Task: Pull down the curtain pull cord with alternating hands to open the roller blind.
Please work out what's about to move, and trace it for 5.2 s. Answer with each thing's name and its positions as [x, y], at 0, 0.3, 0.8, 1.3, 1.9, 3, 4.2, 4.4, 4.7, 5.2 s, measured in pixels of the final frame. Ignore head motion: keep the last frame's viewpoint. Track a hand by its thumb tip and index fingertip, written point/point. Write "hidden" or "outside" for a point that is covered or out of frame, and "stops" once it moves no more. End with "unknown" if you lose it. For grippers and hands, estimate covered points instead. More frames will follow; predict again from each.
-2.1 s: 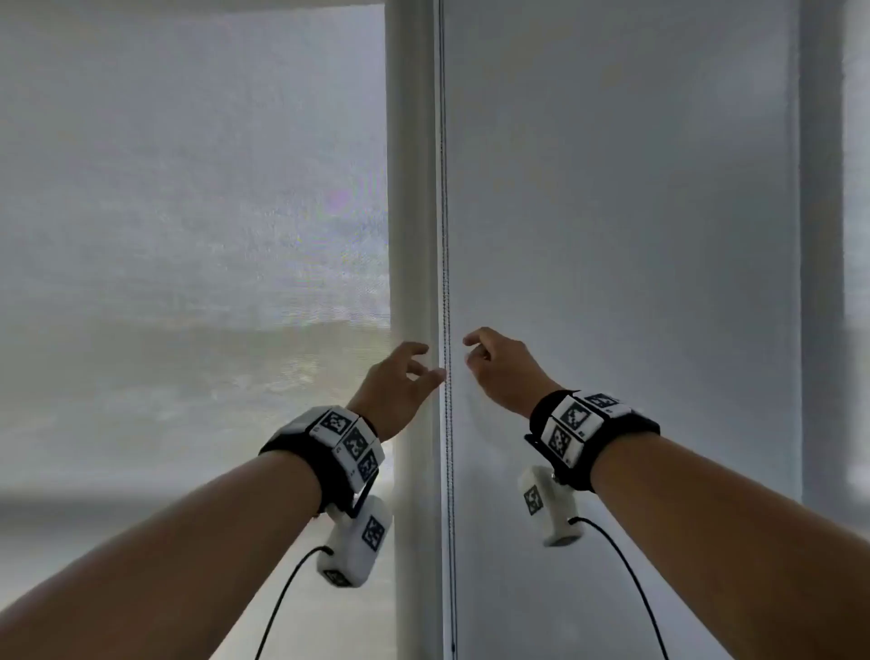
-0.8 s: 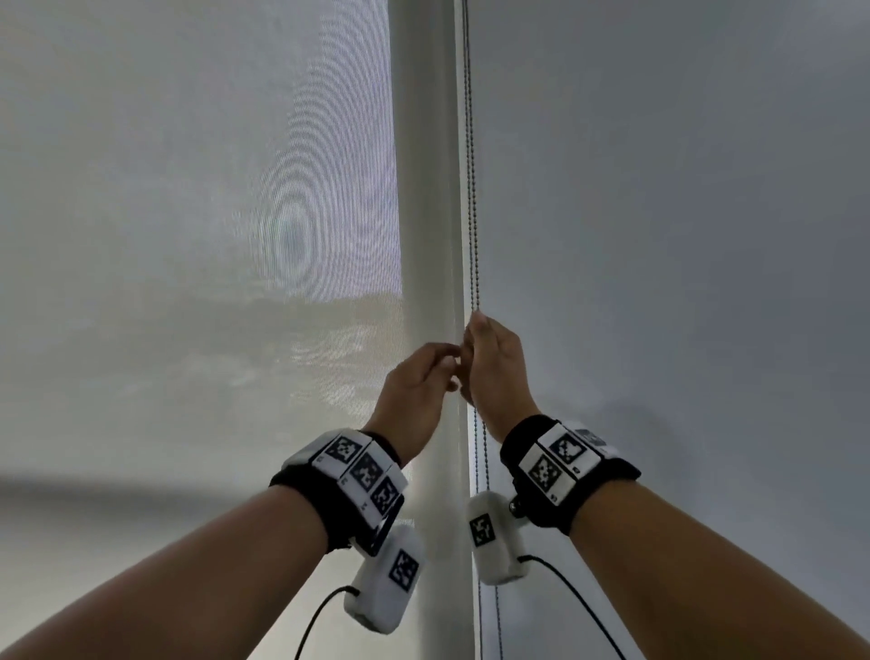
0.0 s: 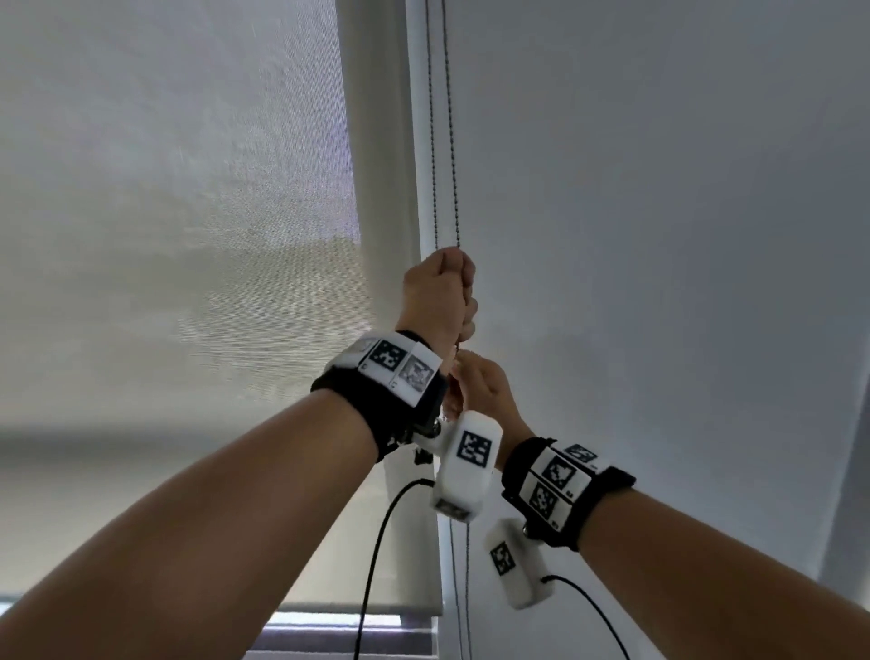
beaded metal pull cord: [457, 234] [445, 267] [441, 334] [438, 287] [457, 279] [465, 351] [449, 325] [451, 352] [454, 367] [460, 354]
grey fabric roller blind: [207, 299] [202, 283] [172, 265] [156, 250] [176, 229] [167, 172] [200, 97] [197, 66] [165, 38] hidden
left hand: [452, 291]/[471, 283] [445, 348]/[459, 353] [433, 428]/[457, 421] [417, 300]/[448, 316] [458, 290]/[470, 325] [457, 393]/[476, 410] [448, 351]/[457, 365] [455, 427]/[470, 429] [450, 405]/[478, 435] [437, 271]/[487, 288]
right hand: [452, 361]/[456, 388] [481, 293]/[449, 292] [433, 197]/[435, 234] [438, 310]/[432, 352] [459, 409]/[473, 450] [458, 202]/[465, 237] [477, 257]/[441, 266] [457, 201]/[421, 237] [452, 231]/[460, 285] [459, 366]/[471, 418]

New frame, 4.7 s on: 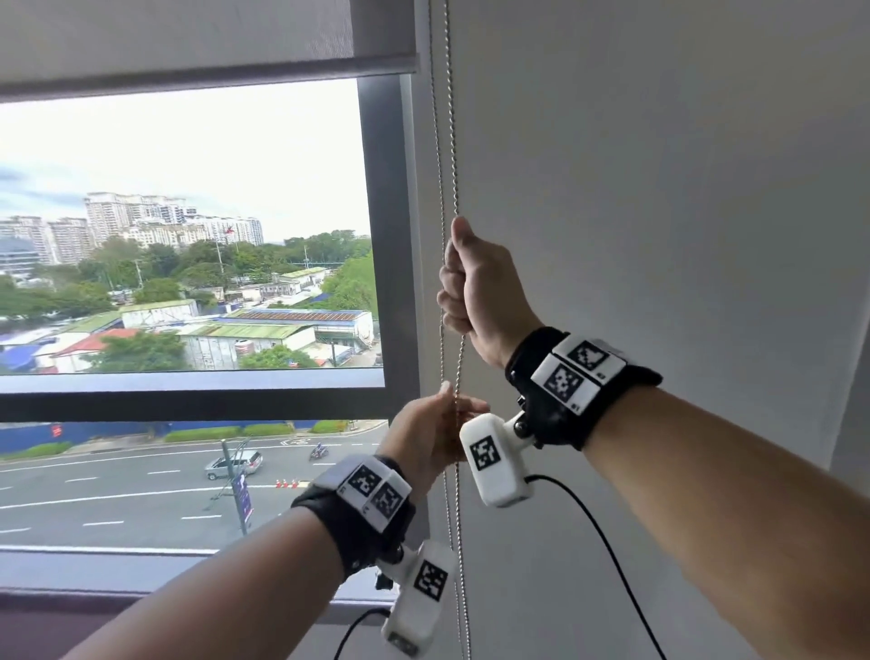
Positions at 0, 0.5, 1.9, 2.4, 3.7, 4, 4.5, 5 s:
beaded metal pull cord: [461, 347] [466, 336] [458, 345] [463, 284] [453, 320] [460, 321] [472, 288] [478, 357]
left hand: [456, 385]/[482, 413] [446, 258]/[492, 275] [463, 358]/[477, 389] [428, 263]/[473, 283] [447, 374]/[457, 370] [461, 360]/[476, 374] [431, 283]/[462, 290] [474, 276]/[494, 287]
right hand: [461, 221]/[467, 271] [464, 348]/[476, 396] [457, 278]/[450, 282] [466, 318]/[463, 331] [459, 239]/[425, 252] [462, 239]/[448, 269] [476, 301]/[460, 331] [478, 391]/[469, 421]

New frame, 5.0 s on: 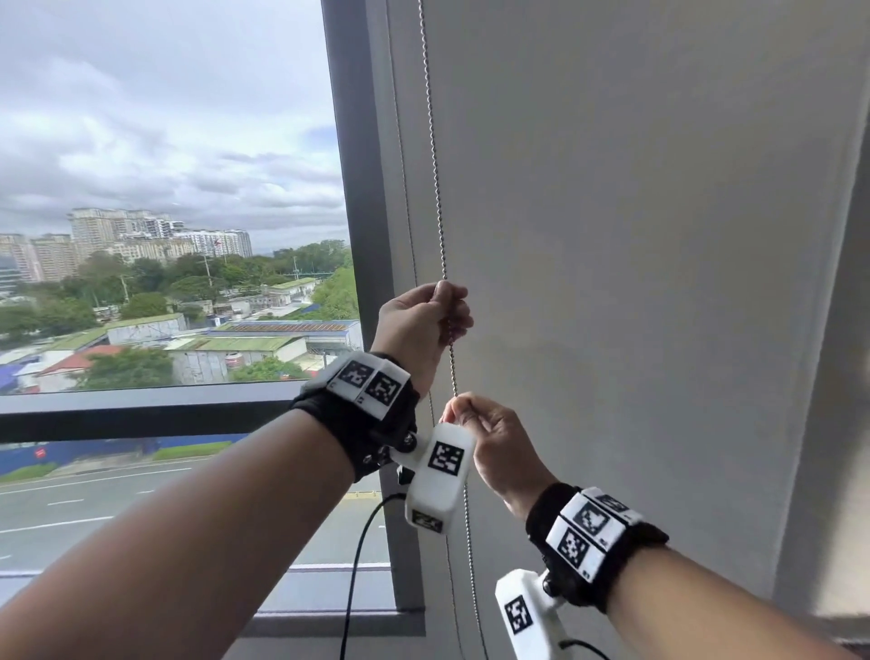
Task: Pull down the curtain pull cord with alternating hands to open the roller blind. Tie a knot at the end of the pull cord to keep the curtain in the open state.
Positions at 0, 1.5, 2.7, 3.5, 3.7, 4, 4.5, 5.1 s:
beaded metal pull cord: [453, 365] [452, 372] [414, 277] [430, 339] [436, 357] [428, 302] [430, 242] [433, 273]
left hand: [446, 287]/[466, 297] [407, 312]/[438, 321] [422, 303]/[435, 320] [437, 369]/[460, 390] [417, 351]/[449, 363] [404, 289]/[445, 300] [436, 259]/[452, 267] [436, 288]/[441, 288]
right hand: [454, 397]/[446, 427] [449, 313]/[438, 303] [443, 289]/[416, 293] [417, 243]/[418, 263] [425, 273]/[429, 297] [430, 330]/[432, 356] [439, 331]/[445, 360] [438, 325]/[436, 328]

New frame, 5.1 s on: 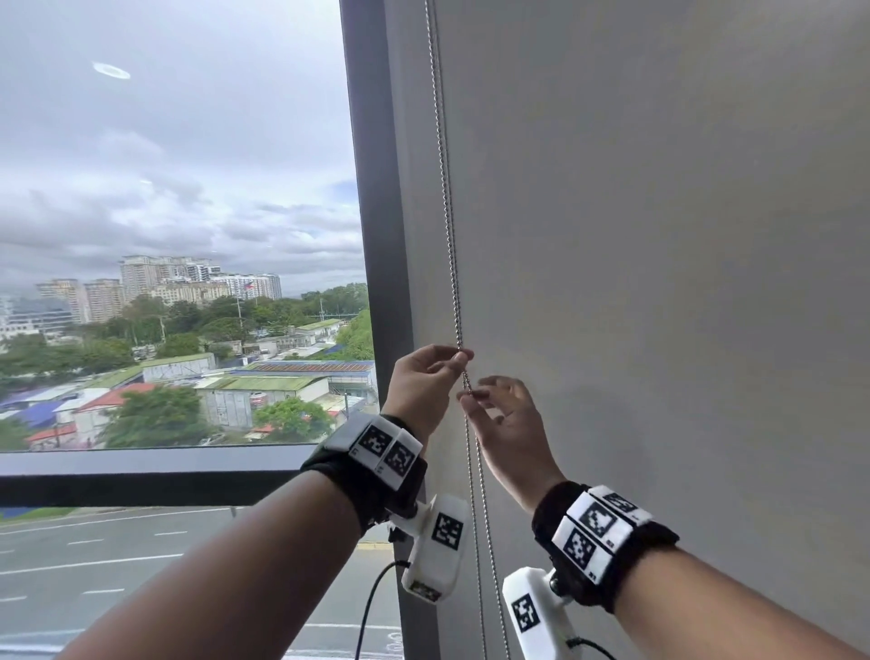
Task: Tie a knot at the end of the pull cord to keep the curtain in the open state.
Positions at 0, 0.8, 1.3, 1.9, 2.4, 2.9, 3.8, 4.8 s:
beaded metal pull cord: [458, 337] [431, 343] [398, 359] [423, 314] [437, 320] [454, 300] [456, 303] [492, 317]
left hand: [462, 355]/[467, 354] [435, 372]/[441, 360] [403, 381]/[416, 391] [431, 384]/[444, 386] [435, 361]/[427, 360] [429, 333]/[444, 338] [456, 335]/[470, 346] [430, 446]/[420, 458]
right hand: [464, 396]/[461, 398] [447, 424]/[451, 419] [449, 415]/[499, 432] [439, 309]/[408, 311] [434, 316]/[421, 320] [458, 293]/[444, 299] [457, 308]/[440, 310] [492, 344]/[481, 326]

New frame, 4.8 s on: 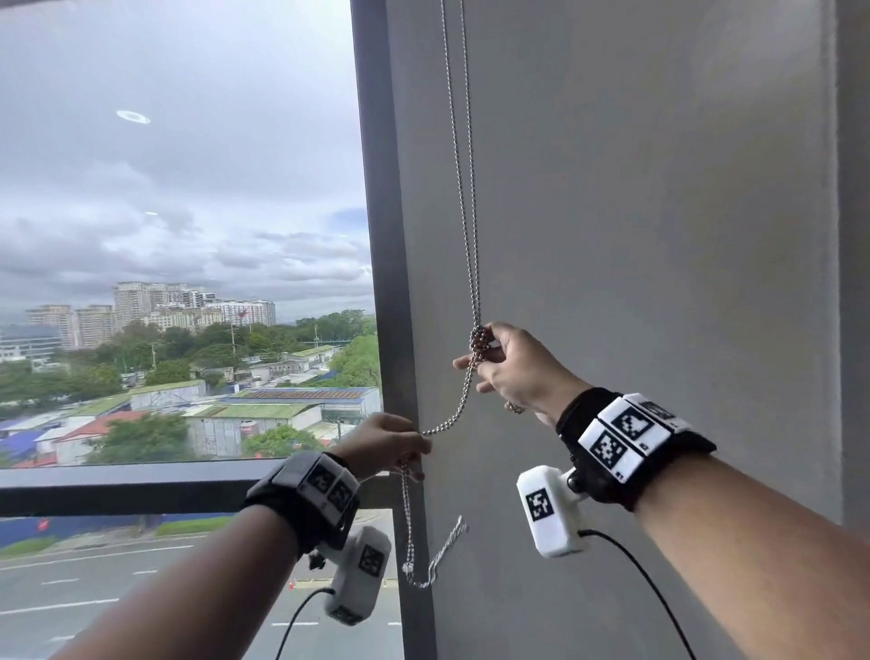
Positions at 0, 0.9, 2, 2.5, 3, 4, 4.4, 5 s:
beaded metal pull cord: [477, 343] [462, 352] [452, 376] [452, 374] [464, 375] [442, 348] [435, 338] [436, 344]
left hand: [429, 447]/[421, 455] [457, 389]/[465, 396] [452, 399]/[467, 407] [459, 481]/[468, 492] [416, 364]/[432, 372] [442, 315]/[459, 304] [450, 323]/[443, 304] [452, 334]/[424, 316]
right hand: [478, 364]/[468, 350] [471, 332]/[458, 328] [452, 347]/[459, 344] [444, 343]/[450, 358] [454, 344]/[458, 352] [443, 333]/[447, 343] [453, 306]/[456, 313] [441, 315]/[439, 317]

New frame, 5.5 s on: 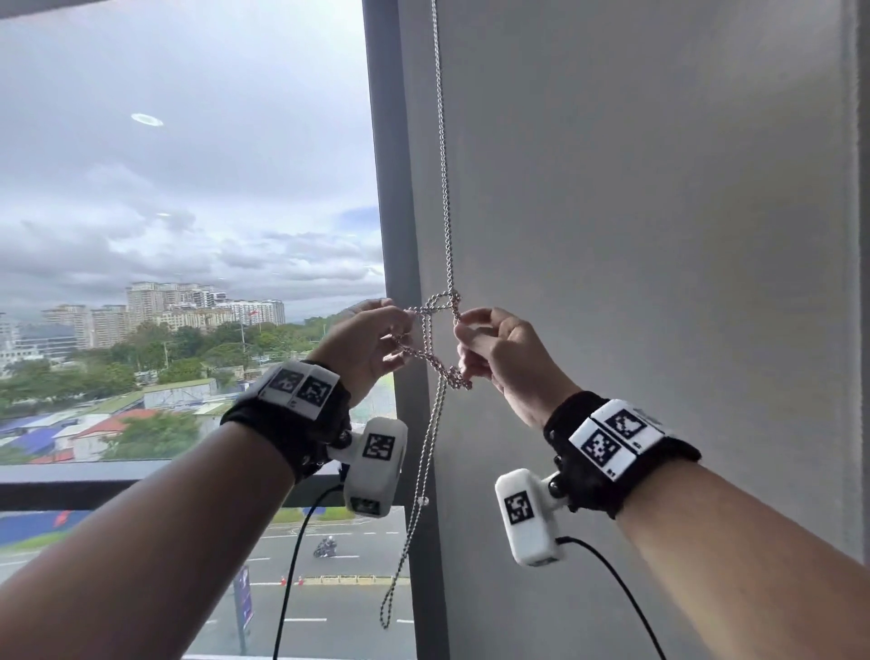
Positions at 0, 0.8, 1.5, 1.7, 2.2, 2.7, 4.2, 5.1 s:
beaded metal pull cord: [435, 354] [466, 356] [478, 355] [471, 357] [464, 362] [466, 370] [477, 374] [436, 359]
left hand: [415, 323]/[399, 321] [389, 364]/[376, 373] [423, 463]/[408, 475] [444, 450]/[441, 457] [455, 373]/[469, 387] [464, 382]/[470, 396] [414, 406]/[427, 415] [436, 342]/[452, 330]
right hand: [458, 333]/[458, 327] [478, 338]/[481, 341] [487, 338]/[484, 339] [477, 340]/[472, 343] [460, 360]/[466, 366] [468, 374]/[476, 383] [456, 335]/[461, 337] [471, 343]/[469, 345]

